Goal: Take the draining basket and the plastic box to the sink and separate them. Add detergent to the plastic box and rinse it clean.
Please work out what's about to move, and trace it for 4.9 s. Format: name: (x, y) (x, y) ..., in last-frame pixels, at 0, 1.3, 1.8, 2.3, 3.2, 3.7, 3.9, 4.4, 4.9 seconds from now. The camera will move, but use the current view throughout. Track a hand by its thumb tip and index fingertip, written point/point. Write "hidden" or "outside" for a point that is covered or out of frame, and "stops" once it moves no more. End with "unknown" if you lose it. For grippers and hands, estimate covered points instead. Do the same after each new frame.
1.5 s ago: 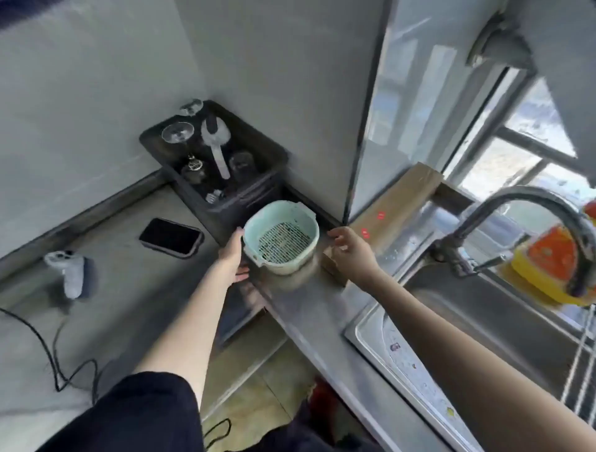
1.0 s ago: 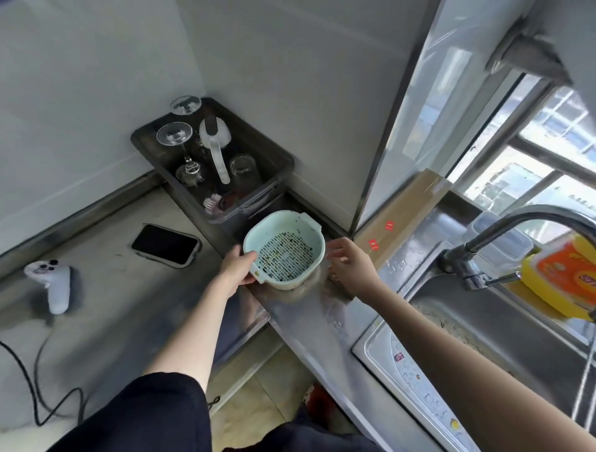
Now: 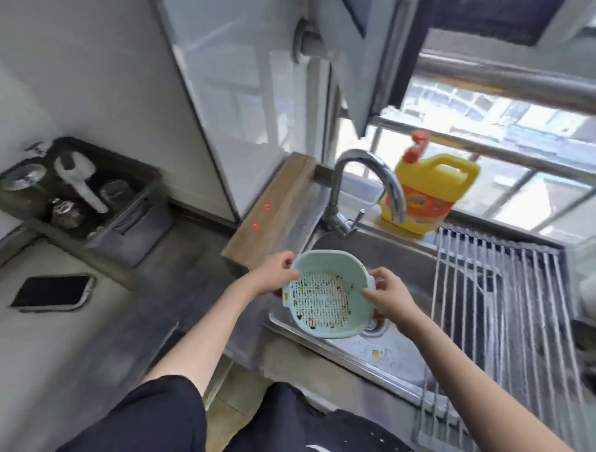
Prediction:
mint green draining basket: (328, 294) (400, 298) (427, 326) (425, 320) (427, 324) stops
translucent plastic box: hidden (344, 289) (348, 281) (355, 263) (377, 278) (410, 251) (418, 239) (412, 199) (418, 195)
left hand: (297, 274)/(292, 273) (324, 268)/(318, 272) (328, 265)/(320, 265) (353, 283)/(337, 246) (359, 305)/(367, 256) (373, 217)/(389, 244) (375, 206)/(398, 231) (365, 185)/(379, 194) (369, 173)/(387, 185)
right hand: (362, 290)/(363, 280) (394, 323)/(403, 323) (401, 340)/(427, 326) (395, 325)/(392, 328) (411, 297)/(404, 289) (519, 214)/(503, 203) (520, 165)/(503, 157) (441, 113)/(426, 112) (415, 127)/(403, 141)

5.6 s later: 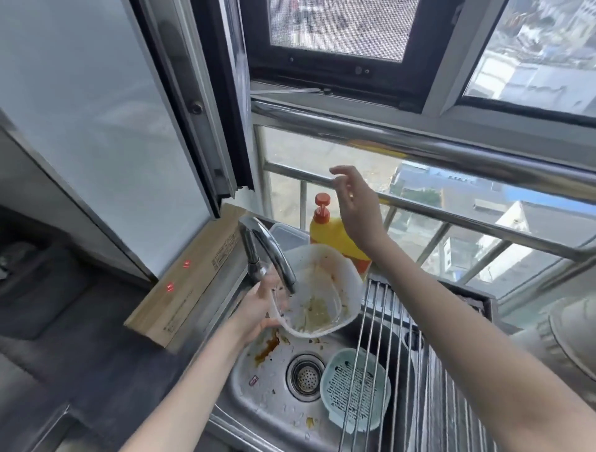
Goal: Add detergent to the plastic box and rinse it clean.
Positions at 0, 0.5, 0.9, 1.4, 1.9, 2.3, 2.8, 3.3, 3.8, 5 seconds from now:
translucent plastic box: (315, 291) (292, 371) (291, 351) (295, 343) (289, 339) (290, 341) (298, 350) (305, 337) (300, 344) (296, 336)
left hand: (276, 269)/(287, 275) (253, 344)/(266, 358) (253, 328)/(265, 339) (259, 316)/(269, 327) (252, 316)/(266, 327) (255, 317)/(267, 330) (265, 319)/(276, 331) (267, 315)/(286, 324) (266, 310)/(283, 327) (277, 312)/(276, 308)
right hand: (339, 178)/(332, 173) (297, 285)/(289, 281) (278, 283)/(274, 267) (276, 280)/(279, 281) (279, 289)/(281, 292) (282, 297)/(283, 297) (320, 292)/(315, 286) (327, 307)/(334, 305) (327, 322)/(328, 327) (324, 315)/(332, 305)

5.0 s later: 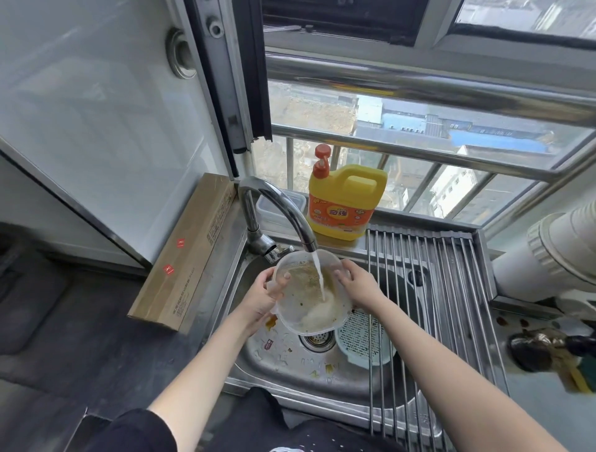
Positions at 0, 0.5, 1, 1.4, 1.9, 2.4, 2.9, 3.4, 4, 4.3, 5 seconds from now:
translucent plastic box: (312, 293) (309, 292) (307, 285) (303, 287) (310, 297) (321, 309) (327, 304) (327, 307) (323, 311) (315, 313) (304, 296)
left hand: (293, 273)/(286, 270) (285, 278)/(281, 270) (280, 282)/(290, 282) (282, 288)/(291, 288) (292, 318)/(296, 309) (289, 315)/(292, 301) (291, 309)/(297, 299) (290, 312)/(299, 298) (287, 317)/(292, 298) (285, 318)/(287, 298) (281, 322)/(279, 298)
right hand: (335, 269)/(339, 258) (335, 263)/(337, 253) (326, 246)/(326, 249) (319, 247)/(321, 251) (335, 269)/(329, 247) (312, 319)/(299, 295) (318, 305)/(315, 285) (315, 305)/(310, 287) (314, 326)/(303, 307) (317, 330)/(309, 317) (293, 341)/(309, 328)

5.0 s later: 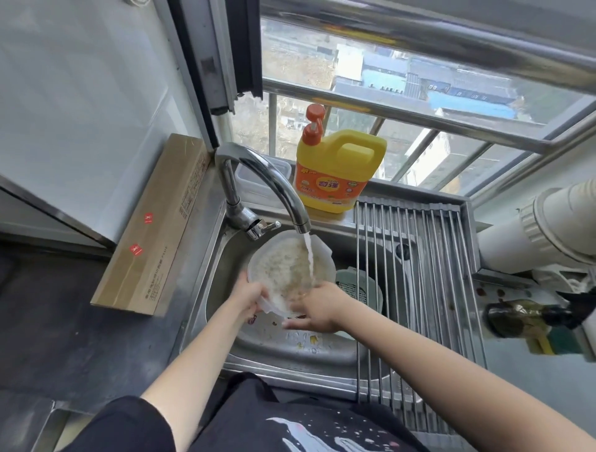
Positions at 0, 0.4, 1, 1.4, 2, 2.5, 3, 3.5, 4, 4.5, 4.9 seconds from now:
translucent plastic box: (291, 273) (285, 268) (279, 275) (283, 269) (286, 290) (282, 271) (289, 274) (301, 270) (288, 278) (295, 275) (292, 272)
left hand: (266, 299)/(263, 273) (264, 296)/(271, 281) (270, 306)/(270, 288) (264, 285)/(266, 275) (254, 279)/(252, 249) (236, 254)/(263, 257) (246, 258)/(265, 267) (282, 269)/(294, 268) (255, 263)/(287, 270) (301, 297)/(302, 289) (289, 316)/(291, 305)
right hand: (281, 323)/(296, 305) (307, 313)/(306, 306) (316, 261)/(309, 235) (313, 266)/(315, 235) (306, 257)/(294, 290) (304, 253)/(301, 254) (332, 244)/(315, 246) (333, 240)/(328, 233) (308, 257)/(317, 241) (323, 245)/(306, 260) (322, 228)/(313, 240)

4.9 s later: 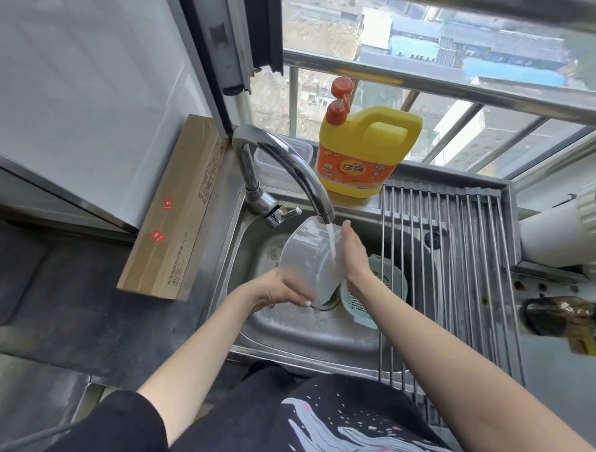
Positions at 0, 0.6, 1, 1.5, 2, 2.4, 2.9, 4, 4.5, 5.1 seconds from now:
translucent plastic box: (313, 261) (343, 256) (346, 255) (320, 274) (332, 264) (331, 266) (332, 266) (338, 262) (322, 254) (325, 269)
left hand: (310, 306)/(311, 295) (319, 291)/(333, 263) (311, 223)/(347, 242) (327, 285)/(300, 301) (268, 277)/(281, 239) (301, 279)/(308, 265) (312, 258)/(322, 264) (303, 235)/(308, 242) (293, 226)/(295, 228) (268, 240)/(289, 263)
right hand: (345, 216)/(335, 227) (385, 230)/(373, 226) (389, 241)/(377, 236) (372, 245)/(335, 260) (360, 257)/(367, 233) (350, 238)/(355, 223) (359, 215)/(348, 225) (315, 271)/(316, 237) (314, 290)/(329, 298) (357, 268)/(357, 261)

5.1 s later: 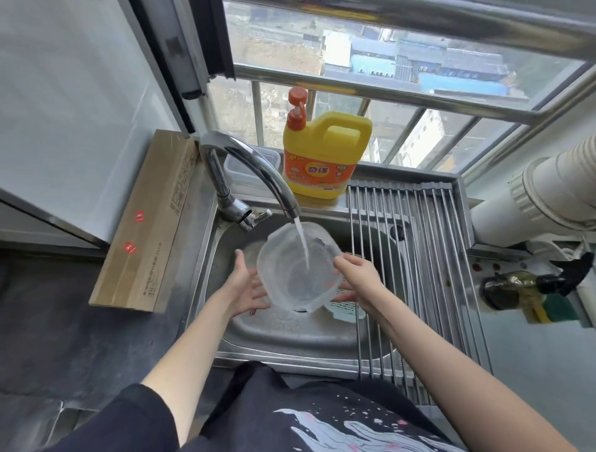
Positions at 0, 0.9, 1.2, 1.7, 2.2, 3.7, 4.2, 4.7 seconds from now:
translucent plastic box: (300, 267) (291, 265) (291, 273) (306, 233) (312, 255) (301, 269) (330, 235) (353, 220)
left hand: (242, 244)/(266, 266) (238, 258)/(259, 270) (245, 261)/(263, 273) (257, 265)/(269, 275) (272, 252)/(283, 259) (254, 256)/(263, 266) (277, 260)/(282, 263) (275, 255)/(282, 260)
right hand: (328, 262)/(330, 257) (321, 266)/(318, 268) (323, 268)/(318, 269) (321, 267)/(318, 219) (341, 250)/(345, 252) (339, 258)/(328, 258) (330, 258)/(359, 211) (370, 234)/(397, 216)

